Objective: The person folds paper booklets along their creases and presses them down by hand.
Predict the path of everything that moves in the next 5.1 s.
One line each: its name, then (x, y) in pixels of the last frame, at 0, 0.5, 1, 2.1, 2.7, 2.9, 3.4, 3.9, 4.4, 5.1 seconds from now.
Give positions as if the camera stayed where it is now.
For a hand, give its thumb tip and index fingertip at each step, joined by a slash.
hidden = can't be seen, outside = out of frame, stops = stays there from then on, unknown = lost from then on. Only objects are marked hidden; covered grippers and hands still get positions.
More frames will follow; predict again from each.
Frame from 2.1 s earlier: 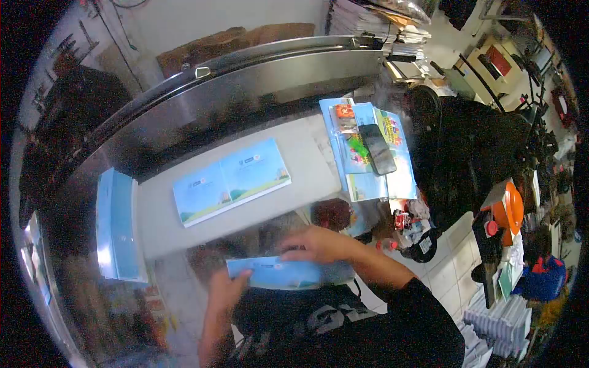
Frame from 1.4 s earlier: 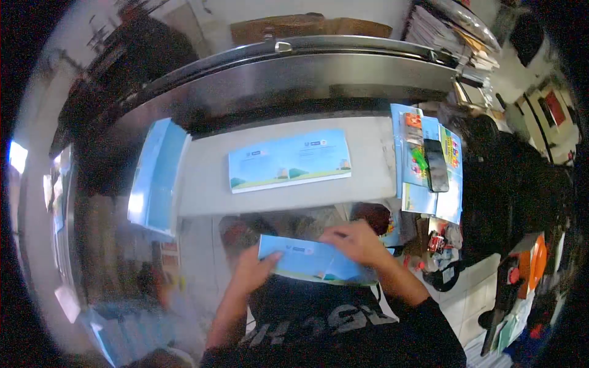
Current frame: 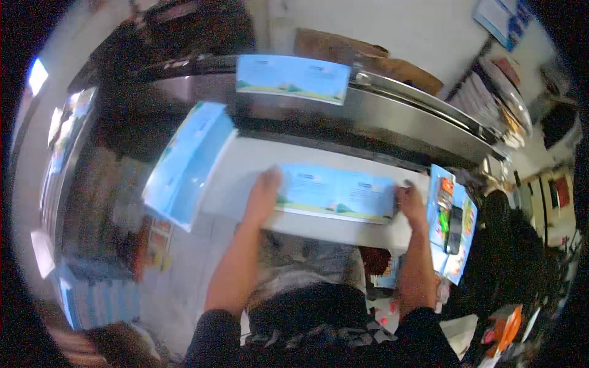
blue booklet: (335, 193) (355, 209) (395, 135) (305, 81) (305, 81) (305, 81) (305, 81) (305, 81) (305, 81) hidden
blue booklet: hidden hidden (352, 206) (359, 203) (406, 106) stops
blue booklet: hidden hidden hidden hidden (341, 203) (341, 201) (342, 208) (410, 107) (293, 80) (293, 80)
blue booklet: hidden hidden hidden hidden hidden hidden hidden (338, 204) (339, 205) (407, 87)
left hand: (277, 177)/(271, 175) (290, 180)/(277, 172) (273, 186)/(268, 176) stops
right hand: (392, 185)/(401, 177) (366, 233)/(378, 204) (438, 133)/(434, 123) (397, 182)/(395, 176) (408, 162)/(408, 146) (359, 227)/(357, 200) (389, 184)/(388, 177) (428, 128)/(425, 116) (355, 244)/(354, 222) (431, 110)/(427, 96)

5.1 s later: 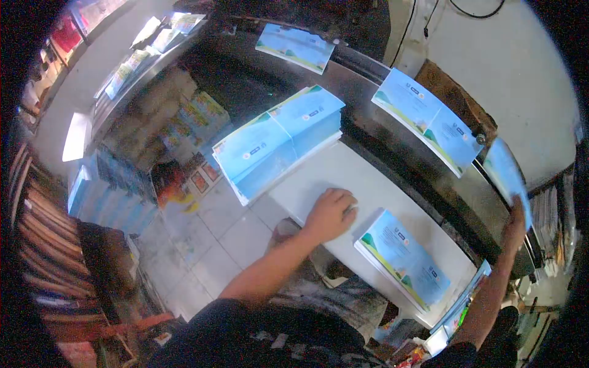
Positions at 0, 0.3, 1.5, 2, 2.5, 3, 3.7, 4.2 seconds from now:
blue booklet: (506, 179) (297, 49) (297, 49) (297, 49) (297, 49) (297, 49) hidden hidden
blue booklet: (404, 259) (404, 259) (499, 199) (424, 122) stops
blue booklet: hidden hidden (402, 258) (395, 257) (535, 159) (428, 121) stops
blue booklet: hidden hidden hidden hidden (401, 258) (401, 258) (396, 264) (528, 171)
right hand: (513, 211)/(516, 196) (466, 247)/(472, 233) (499, 231)/(502, 213) (389, 300)/(401, 276) (537, 204)/(540, 189) (443, 258)/(449, 244) (393, 298)/(403, 276) (526, 214)/(531, 196)

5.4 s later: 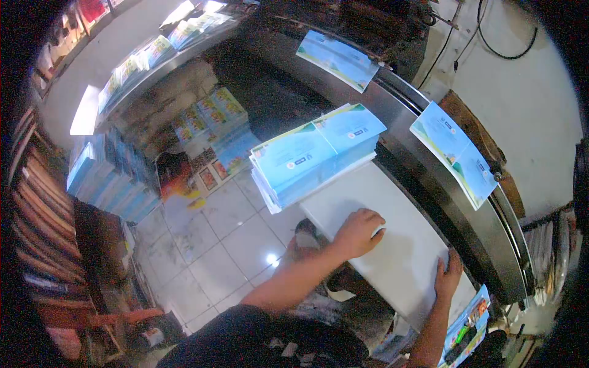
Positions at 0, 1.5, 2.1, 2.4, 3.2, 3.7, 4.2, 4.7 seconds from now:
thick stack of blue booklets: (318, 152) (318, 152) (318, 152) (318, 147) (322, 148) (322, 151) (422, 200) (428, 276)
left hand: (381, 232)/(381, 223) (379, 229)/(381, 220) (256, 152)/(242, 149) (278, 158)/(257, 145) (280, 167)/(261, 154) (275, 168)/(253, 152) (238, 166)/(224, 150) (389, 282)/(399, 221)
right hand: (442, 261)/(452, 251) (442, 261)/(452, 251) (391, 131)/(385, 143) (376, 118)/(374, 138) (365, 127)/(370, 131) (348, 136)/(356, 140) (446, 203)/(455, 180) (406, 285)/(420, 248)

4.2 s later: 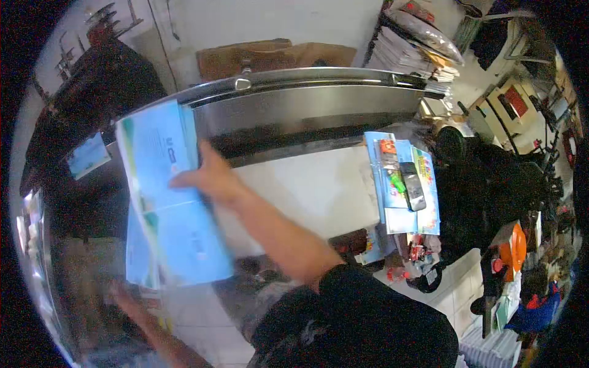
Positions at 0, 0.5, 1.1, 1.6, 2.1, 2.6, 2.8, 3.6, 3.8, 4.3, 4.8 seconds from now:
thick stack of blue booklets: (173, 193) (277, 206) (276, 204) (278, 218) (278, 216) (275, 220) stops
blue booklet: hidden hidden hidden hidden hidden hidden (261, 222) (218, 142) (134, 72) (178, 112) (182, 114)
left hand: (121, 290)/(111, 290) (243, 252)/(198, 212) (248, 246)/(200, 214) (245, 256)/(221, 233) (246, 255)/(224, 236) (227, 220)/(221, 224) (190, 230)/(190, 218) (201, 238)/(200, 217) (198, 239)/(199, 217) (233, 235)/(208, 214) (217, 228)/(210, 211)
right hand: (173, 181)/(182, 144) (259, 238)/(228, 209) (330, 209)/(333, 152) (330, 224)/(336, 181) (328, 219)/(333, 187) (299, 233)/(296, 195) (291, 246)/(276, 218) (245, 97)/(240, 89) (166, 68)/(156, 60) (195, 142)/(188, 126) (307, 224)/(288, 214)

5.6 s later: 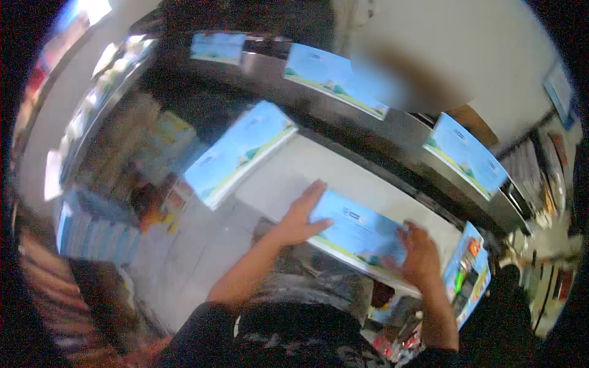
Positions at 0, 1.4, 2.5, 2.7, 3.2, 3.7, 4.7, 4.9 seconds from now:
blue booklet: hidden (369, 233) (232, 53) stops
blue booklet: hidden hidden (375, 235) (372, 232) (429, 173) (464, 156) (366, 95) (366, 95)
blue booklet: hidden hidden hidden hidden (372, 232) (372, 232) (502, 105) (462, 144)
right hand: (395, 257)/(406, 225) (365, 270)/(371, 239) (452, 205)/(455, 188) (374, 265)/(383, 231) (480, 181)/(478, 167) (468, 189)/(468, 175) (516, 150)/(516, 131) (481, 172)/(478, 155)

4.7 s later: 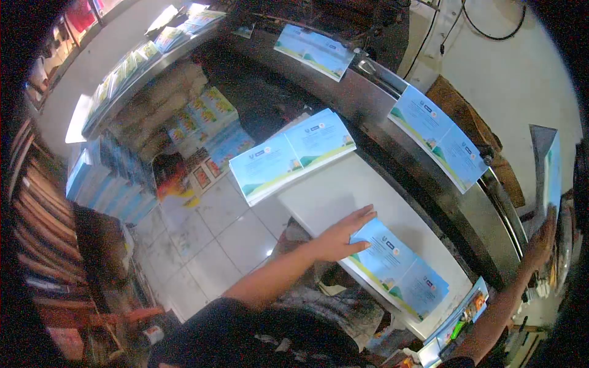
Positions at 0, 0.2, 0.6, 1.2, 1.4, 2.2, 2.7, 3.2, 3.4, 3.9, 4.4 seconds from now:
blue booklet: (547, 184) (503, 208) (314, 49) (314, 49) (314, 49) (314, 49) (314, 49) (314, 49) (314, 49) hidden hidden
blue booklet: (399, 268) (399, 268) (398, 265) (490, 217) (533, 180) (441, 133) stops
blue booklet: hidden hidden hidden (398, 266) (398, 266) (395, 262) (528, 181) (504, 223) stops
blue booklet: hidden hidden hidden hidden hidden hidden (394, 264) (394, 264) (399, 264) (528, 184) (498, 217)
right hand: (544, 225)/(549, 208) (508, 235)/(511, 219) (400, 293)/(419, 266) (514, 239)/(517, 226) (527, 230)/(530, 215) (400, 299)/(406, 280) (530, 226)/(537, 213) (413, 289)/(429, 264) (388, 301)/(401, 275) (536, 234)/(540, 215) (431, 279)/(447, 252)

